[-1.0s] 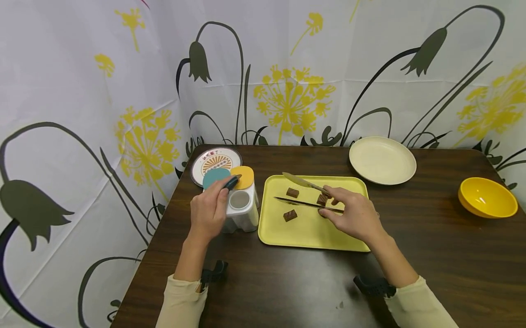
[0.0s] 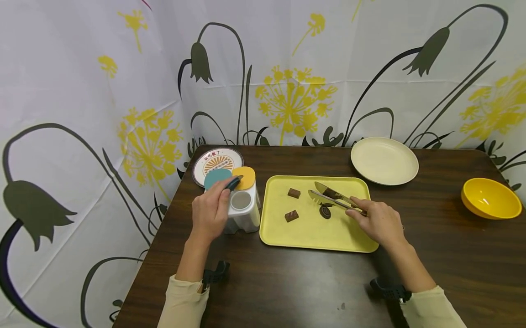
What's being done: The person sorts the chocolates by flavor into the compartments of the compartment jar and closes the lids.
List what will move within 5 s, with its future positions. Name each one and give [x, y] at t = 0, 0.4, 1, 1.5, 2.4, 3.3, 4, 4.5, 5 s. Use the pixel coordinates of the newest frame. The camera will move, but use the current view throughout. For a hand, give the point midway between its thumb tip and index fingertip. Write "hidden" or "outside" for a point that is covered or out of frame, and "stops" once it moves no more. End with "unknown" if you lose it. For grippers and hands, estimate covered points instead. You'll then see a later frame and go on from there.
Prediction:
metal tongs: [347, 202] [345, 202] [346, 203] [346, 202] [314, 196] [269, 199] [268, 202] [283, 202] [337, 207]
square brown chocolate: [324, 200] [324, 200] [324, 199] [324, 199] [288, 189] [244, 195] hidden hidden hidden
right hand: [337, 205] [335, 205] [335, 205] [336, 204] [309, 200] [267, 201] [266, 204] [278, 205] [329, 210]

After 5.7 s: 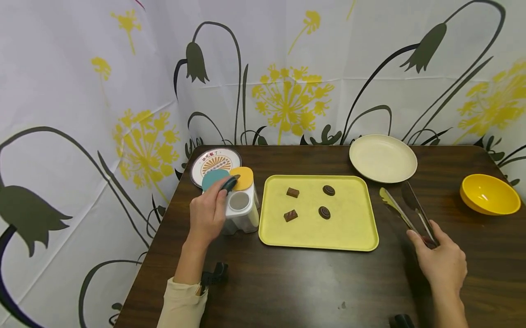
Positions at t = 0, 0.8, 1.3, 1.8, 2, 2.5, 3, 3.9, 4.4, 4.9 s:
metal tongs: [417, 224] [433, 234] [434, 234] [434, 235] [434, 235] [438, 241] stops
right hand: [409, 224] [425, 233] [425, 232] [425, 231] [425, 231] [425, 222] [355, 204] [257, 206] [241, 191] [232, 190]

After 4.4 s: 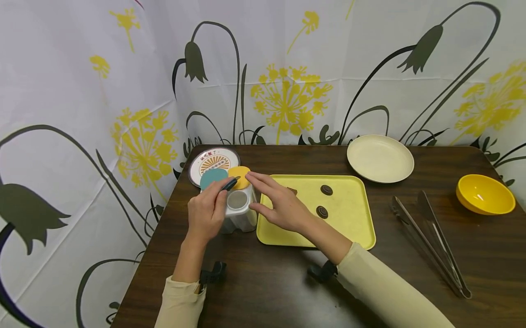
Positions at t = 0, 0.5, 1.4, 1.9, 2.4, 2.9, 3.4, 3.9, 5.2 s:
left hand: [220, 184] [220, 185] [226, 193] [228, 194] [225, 193] [220, 194] stops
right hand: [239, 191] [230, 189] [234, 194] [234, 201] [232, 208] stops

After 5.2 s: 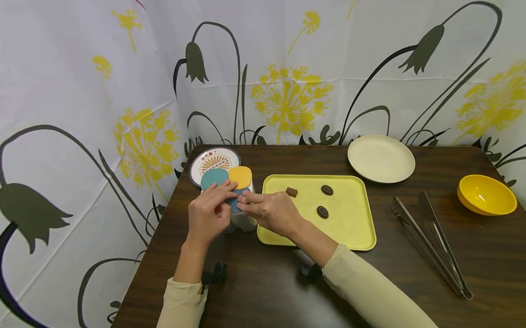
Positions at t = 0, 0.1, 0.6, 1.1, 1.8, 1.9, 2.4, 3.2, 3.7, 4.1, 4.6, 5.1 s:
right hand: [232, 207] [232, 207] [232, 208] [237, 199] [243, 185] [243, 185] [243, 189] [233, 196] [229, 204] stops

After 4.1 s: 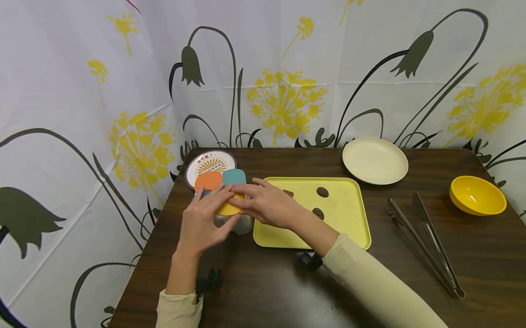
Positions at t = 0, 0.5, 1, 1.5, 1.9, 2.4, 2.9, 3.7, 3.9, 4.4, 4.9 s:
metal tongs: [429, 241] [429, 241] [429, 241] [429, 241] [429, 241] [429, 241] [429, 241] [429, 241] [429, 241] [429, 241] [420, 230]
left hand: [229, 203] [228, 202] [228, 200] [222, 196] [218, 194] stops
right hand: [225, 206] [225, 206] [226, 204] [223, 200] [225, 197] [230, 195] [238, 202] [303, 206] [328, 207] [391, 212] [412, 226]

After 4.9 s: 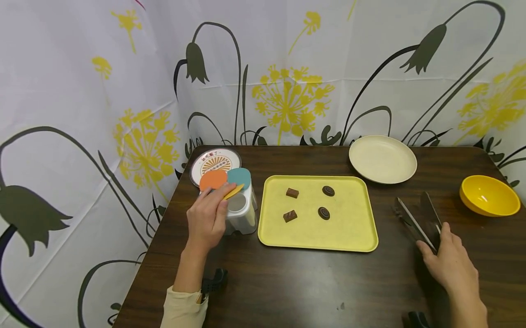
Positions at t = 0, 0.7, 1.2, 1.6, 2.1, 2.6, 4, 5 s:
metal tongs: [429, 231] [432, 234] [434, 233] [402, 222] [359, 222] [352, 220] [341, 212] [273, 203]
oval dark chocolate: [324, 213] [324, 213] [324, 213] [324, 213] [324, 213] [324, 213] [312, 202] [243, 199]
right hand: [420, 227] [423, 230] [424, 228] [391, 223] [348, 225] [343, 222] [333, 214] [270, 205]

